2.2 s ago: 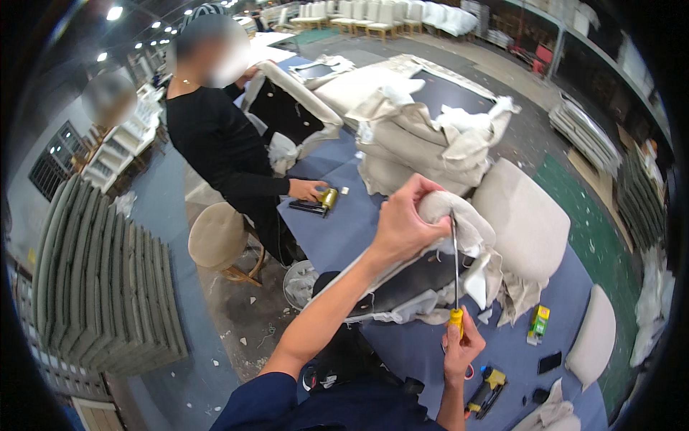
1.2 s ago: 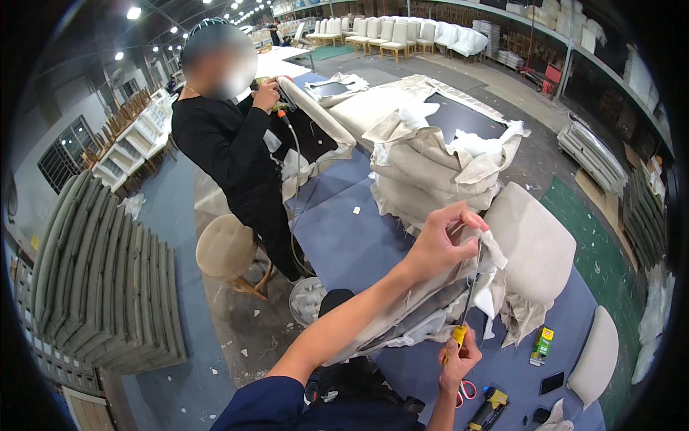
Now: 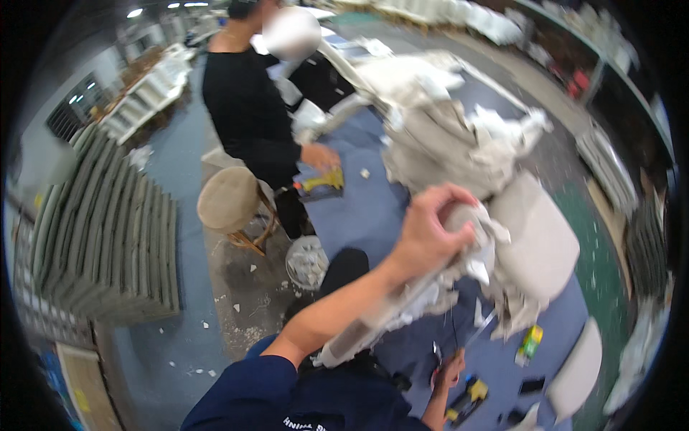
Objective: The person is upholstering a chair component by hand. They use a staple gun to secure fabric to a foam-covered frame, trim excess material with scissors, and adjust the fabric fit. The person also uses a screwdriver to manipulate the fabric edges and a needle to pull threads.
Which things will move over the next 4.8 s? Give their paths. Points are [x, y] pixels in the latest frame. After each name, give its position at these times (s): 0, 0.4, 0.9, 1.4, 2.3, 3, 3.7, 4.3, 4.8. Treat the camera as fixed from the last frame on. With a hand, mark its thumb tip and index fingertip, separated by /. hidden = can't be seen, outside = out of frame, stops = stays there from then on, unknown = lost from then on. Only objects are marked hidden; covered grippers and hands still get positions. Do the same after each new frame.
beige fabric-covered chair back panel: [422, 282] [449, 288] [477, 310] [486, 316] [460, 285] [426, 270] [446, 228] [470, 229] [480, 215]
yellow-handled screwdriver: [465, 348] [450, 339] stops
left hand: [464, 228]/[468, 205] [442, 272]/[455, 252] [529, 273]/[533, 258] [485, 332]/[498, 306] [484, 254]/[488, 241] [446, 256]/[460, 237] [473, 199]/[486, 192] [458, 205]/[457, 196] [476, 199]/[456, 200]
right hand: [462, 348]/[452, 349] [468, 334]/[472, 327] [533, 284]/[529, 284] [505, 329]/[490, 332] [504, 256]/[481, 269] [445, 273]/[431, 281] [479, 219]/[464, 227] [479, 225]/[470, 215] [483, 225]/[484, 205]

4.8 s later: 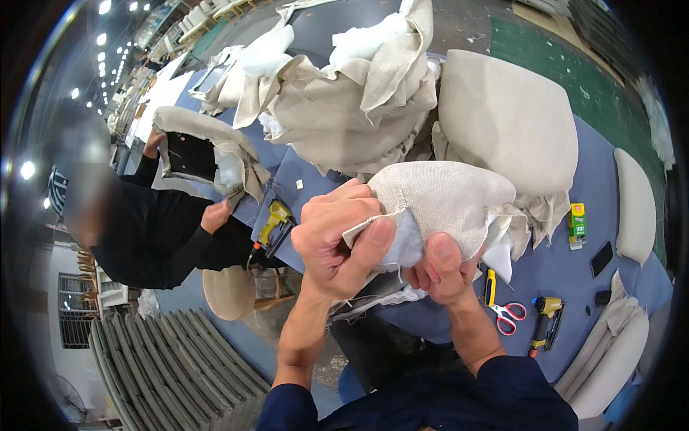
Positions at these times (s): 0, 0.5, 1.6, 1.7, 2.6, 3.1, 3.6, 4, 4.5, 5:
beige fabric-covered chair back panel: [420, 226] [415, 237] [440, 284] [442, 297] [424, 390] [409, 393] [402, 392] [398, 344] [380, 332] [403, 347]
small blue chalk piece: [535, 301] [535, 301] hidden hidden [526, 401] outside [468, 430] [544, 270] [546, 287] [546, 287]
yellow and black pneumatic staple gun: [546, 321] [546, 321] [546, 321] [546, 321] [546, 321] [546, 321] [546, 321] [546, 321] [546, 313] [582, 331]
left hand: [390, 226]/[368, 232] [384, 217]/[363, 228] [338, 307]/[297, 235] [376, 316]/[325, 237] [457, 402]/[459, 382] [466, 420]/[470, 401] [471, 417]/[473, 399] [400, 303]/[388, 248] [395, 275]/[398, 214] [424, 299]/[449, 248]
right hand: [433, 239]/[421, 189] [421, 231]/[412, 191] [525, 296]/[528, 283] [529, 296]/[531, 281] [546, 357]/[556, 343] [484, 407]/[474, 414] [497, 390]/[506, 383] [545, 270]/[551, 260] [542, 312]/[558, 299] [575, 318]/[577, 309]

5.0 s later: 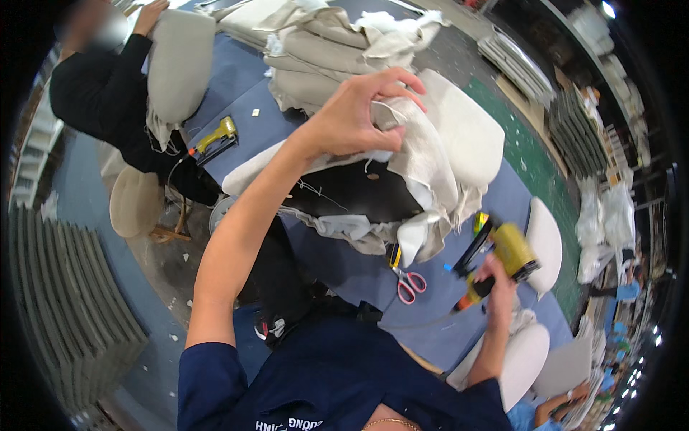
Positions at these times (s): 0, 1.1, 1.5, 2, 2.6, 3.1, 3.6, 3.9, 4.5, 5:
beige fabric-covered chair back panel: [361, 185] [370, 188] [388, 188] [385, 228] [378, 163] [388, 162] [370, 165] [351, 160] [331, 214] [331, 214]
yellow and black pneumatic staple gun: [497, 256] [486, 215] [476, 309] [436, 314] [443, 308] stops
wad of white fiber stuffing: hidden hidden hidden hidden hidden hidden hidden hidden [448, 125] [422, 107]
left hand: [395, 131]/[422, 95] [421, 155]/[442, 116] [379, 173]/[391, 115] [392, 264]/[401, 181] [386, 118]/[382, 82] [404, 121]/[402, 82] [406, 129]/[409, 87] [390, 114]/[378, 69] [441, 184]/[448, 133] [431, 105]/[430, 114]
right hand: [487, 258]/[487, 255] [472, 216]/[476, 194] [456, 325]/[462, 297] [431, 312]/[442, 305] [397, 273]/[398, 271] [418, 148]/[434, 119] [405, 136]/[410, 134] [392, 238]/[391, 241] [427, 111]/[413, 125] [442, 93]/[435, 116]

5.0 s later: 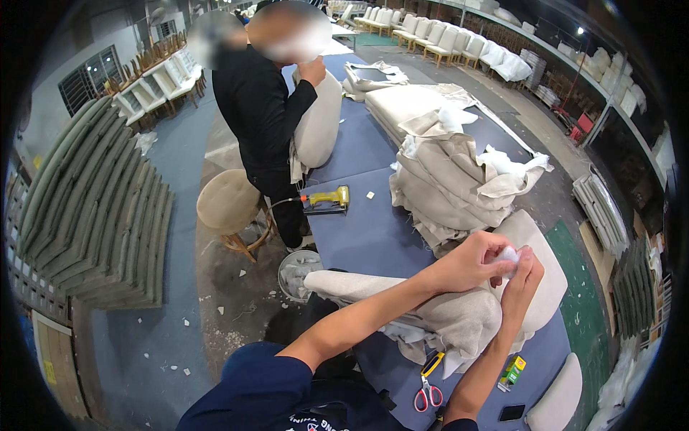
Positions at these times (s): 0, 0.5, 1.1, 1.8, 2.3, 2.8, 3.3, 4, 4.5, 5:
beige fabric-covered chair back panel: [420, 310] [420, 310] [420, 310] [401, 277] [412, 285] [434, 269] [466, 281] [452, 289] [463, 294] [467, 298]
wad of white fiber stuffing: [507, 256] [492, 238] [529, 277] [523, 281] [527, 287] [513, 237] [505, 232] [494, 225] [478, 211] [481, 223]
left hand: [514, 258]/[511, 264] [504, 237]/[498, 250] [531, 263]/[520, 272] [492, 329]/[509, 312] [507, 326]/[505, 317] [512, 276]/[509, 272] [487, 237]/[498, 227] [487, 272]/[495, 263] [477, 252]/[480, 244] [471, 267]/[474, 261]
right hand: [525, 248]/[513, 264] [502, 243]/[495, 243] [561, 263]/[548, 269] [546, 245]/[546, 239] [549, 307]/[552, 298] [508, 291]/[517, 292] [480, 343]/[492, 338] [444, 379]/[450, 379] [491, 316]/[491, 317] [481, 301]/[478, 311]

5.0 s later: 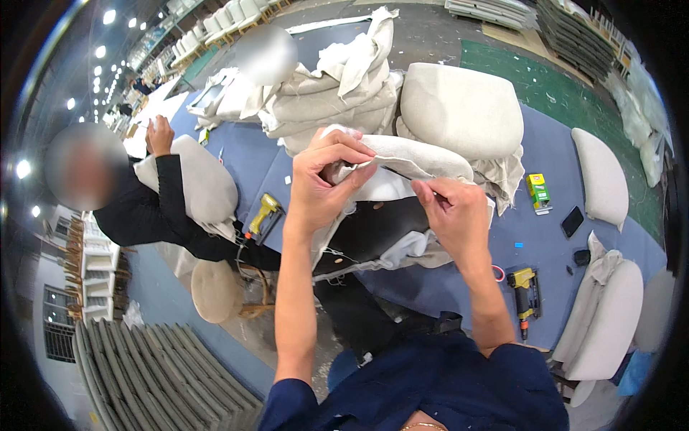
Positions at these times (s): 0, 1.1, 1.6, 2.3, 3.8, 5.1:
beige fabric-covered chair back panel: [388, 205] [364, 243] [401, 226] [408, 252] [422, 266] [437, 274]
wad of white fiber stuffing: [335, 129] [362, 161] [368, 171] [371, 211] [363, 218] [426, 271]
left hand: [370, 171]/[366, 164] [401, 229]/[398, 222] [382, 235]/[392, 184] [413, 273]/[406, 212] [413, 277]/[372, 216] [463, 329]/[461, 270]
right hand: [417, 186]/[425, 195] [437, 203]/[439, 216] [427, 236]/[433, 245] [437, 282]/[450, 283] [455, 303]/[465, 291] [488, 340]/[497, 324]

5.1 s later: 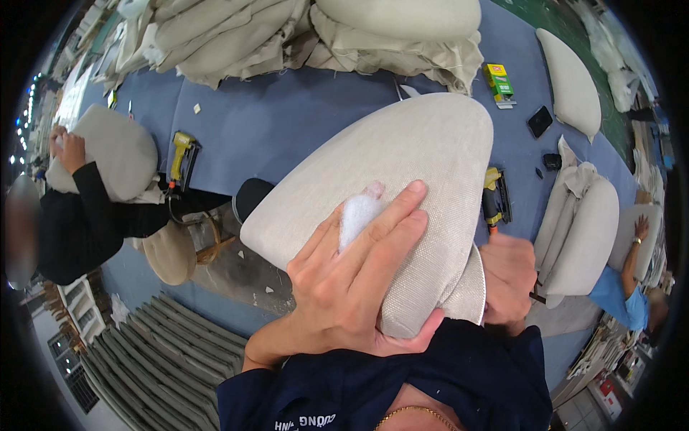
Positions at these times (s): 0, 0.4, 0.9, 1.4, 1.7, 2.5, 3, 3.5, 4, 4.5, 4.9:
beige fabric-covered chair back panel: [382, 199] [382, 193] [376, 193] [362, 199] [365, 198] [365, 209] [383, 205] [388, 204] [400, 211] [406, 207] [411, 204]
wad of white fiber stuffing: [358, 217] [319, 198] [312, 213] [301, 209] [281, 206] [324, 211] [371, 235] [341, 230] [362, 253] [373, 261] [388, 258]
left hand: [428, 299]/[416, 215] [417, 282]/[381, 190] [421, 298]/[362, 204] [421, 297]/[333, 191] [419, 296]/[322, 182] [431, 294]/[384, 203] [435, 304]/[422, 228] [424, 301]/[395, 216] [445, 313]/[407, 233] [451, 317]/[419, 247] [455, 307]/[444, 248]
right hand: [464, 294]/[475, 277] [455, 274]/[466, 258] [451, 289]/[453, 262] [472, 269]/[460, 251] [452, 264]/[465, 253] [430, 287]/[449, 263] [488, 280]/[477, 282] [455, 286]/[468, 274] [446, 299]/[455, 285] [452, 296]/[461, 286] [467, 292]/[474, 286]

